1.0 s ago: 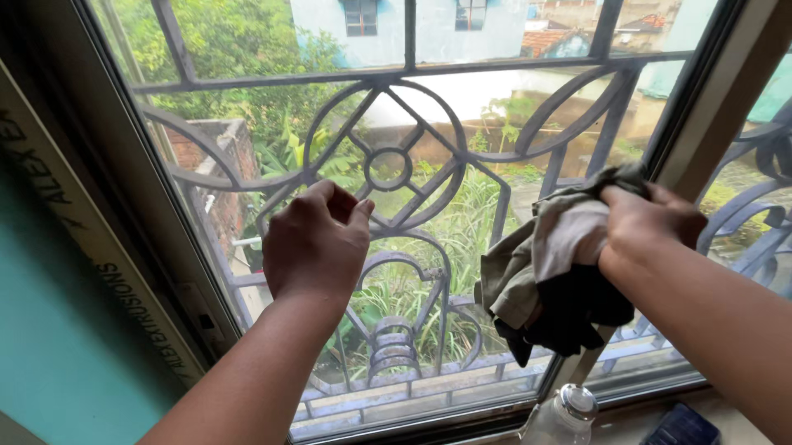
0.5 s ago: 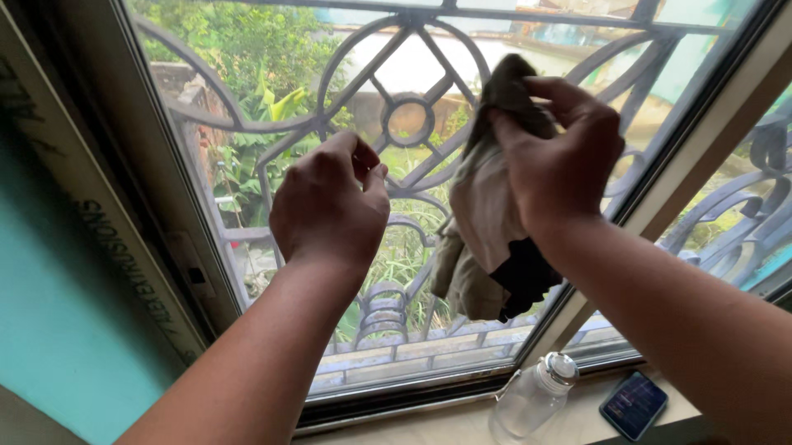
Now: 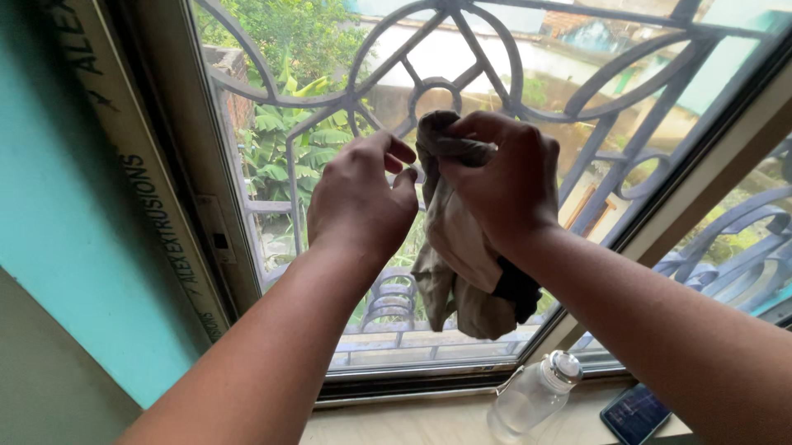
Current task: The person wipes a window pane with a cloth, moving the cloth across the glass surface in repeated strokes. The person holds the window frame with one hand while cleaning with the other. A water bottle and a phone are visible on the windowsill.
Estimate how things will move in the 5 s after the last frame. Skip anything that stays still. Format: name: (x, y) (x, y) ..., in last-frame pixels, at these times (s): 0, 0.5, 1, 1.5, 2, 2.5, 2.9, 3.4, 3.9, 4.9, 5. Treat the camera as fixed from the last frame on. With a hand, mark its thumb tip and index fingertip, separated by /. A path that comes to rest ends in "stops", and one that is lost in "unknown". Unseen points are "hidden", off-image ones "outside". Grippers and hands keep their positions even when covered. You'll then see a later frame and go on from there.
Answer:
grey and black cloth: (468, 235) (541, 228) (574, 265) (576, 288) (529, 242) (447, 265) (394, 302) (438, 286) (508, 278) (553, 276) (551, 274)
sliding glass window panel: (427, 124) (427, 124) (427, 124) (427, 124) (412, 123) (397, 151) (391, 157) (400, 157) (401, 158) (398, 141) (399, 140)
left hand: (405, 175)/(402, 163) (415, 221)/(399, 185) (347, 232)/(316, 197) (254, 235)/(206, 199) (240, 255)/(190, 204) (255, 300)/(219, 247) (251, 321)/(215, 257) (250, 318)/(217, 253) (248, 316)/(213, 253) (216, 269)/(218, 251) (211, 269)/(221, 253)
right hand: (448, 155)/(456, 128) (565, 135)/(586, 116) (637, 189)/(662, 190) (621, 217)/(648, 216) (552, 153)/(580, 138) (439, 186)/(459, 162) (369, 226)/(380, 205) (419, 225)/(426, 198) (513, 201)/(526, 180) (591, 217)/(611, 210) (587, 212)/(608, 205)

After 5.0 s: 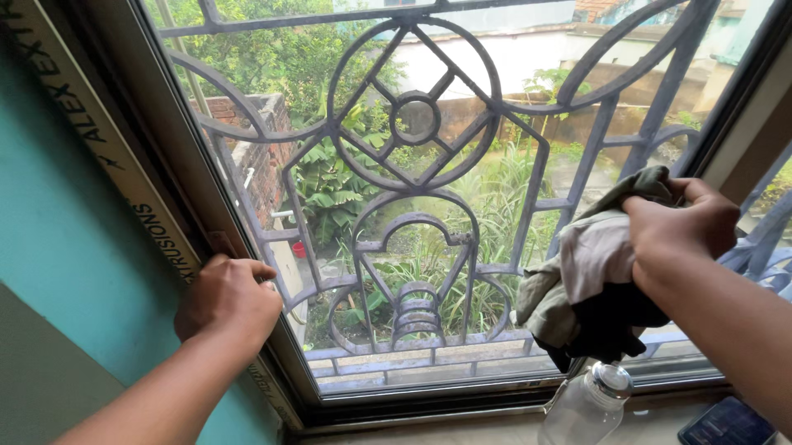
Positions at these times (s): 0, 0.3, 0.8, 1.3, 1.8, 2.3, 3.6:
grey and black cloth: (596, 269) (561, 256) (509, 256) (521, 247) (581, 228) (604, 257) (615, 249)
sliding glass window panel: (421, 151) (443, 149) (455, 143) (460, 140) (467, 142) stops
left hand: (260, 291)/(268, 275) (271, 286)/(285, 274) (292, 282)/(297, 268) (300, 302)/(288, 270) (395, 267)/(373, 239) (537, 73)/(534, 47) (523, 56)/(522, 16)
right hand: (629, 200)/(653, 190) (585, 172)/(607, 155) (510, 164)/(526, 142) (516, 151)/(527, 125) (612, 126)/(632, 105) (641, 160)/(658, 150) (661, 134)/(683, 124)

